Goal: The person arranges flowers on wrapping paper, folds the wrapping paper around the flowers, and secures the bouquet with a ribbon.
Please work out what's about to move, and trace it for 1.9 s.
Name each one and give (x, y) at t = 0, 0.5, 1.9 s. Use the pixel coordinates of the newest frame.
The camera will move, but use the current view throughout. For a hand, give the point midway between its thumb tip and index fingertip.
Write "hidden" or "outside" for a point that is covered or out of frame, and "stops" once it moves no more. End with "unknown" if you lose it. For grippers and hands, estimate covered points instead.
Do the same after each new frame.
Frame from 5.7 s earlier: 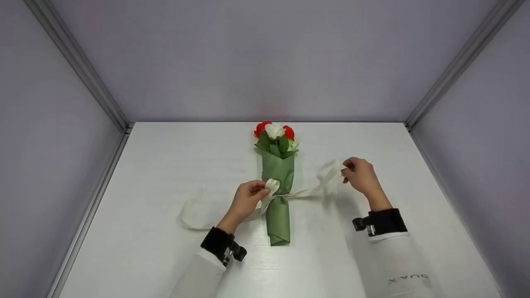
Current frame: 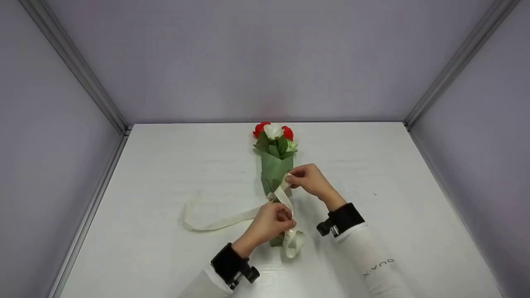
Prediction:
left hand: (294, 220) (301, 249) (281, 183)

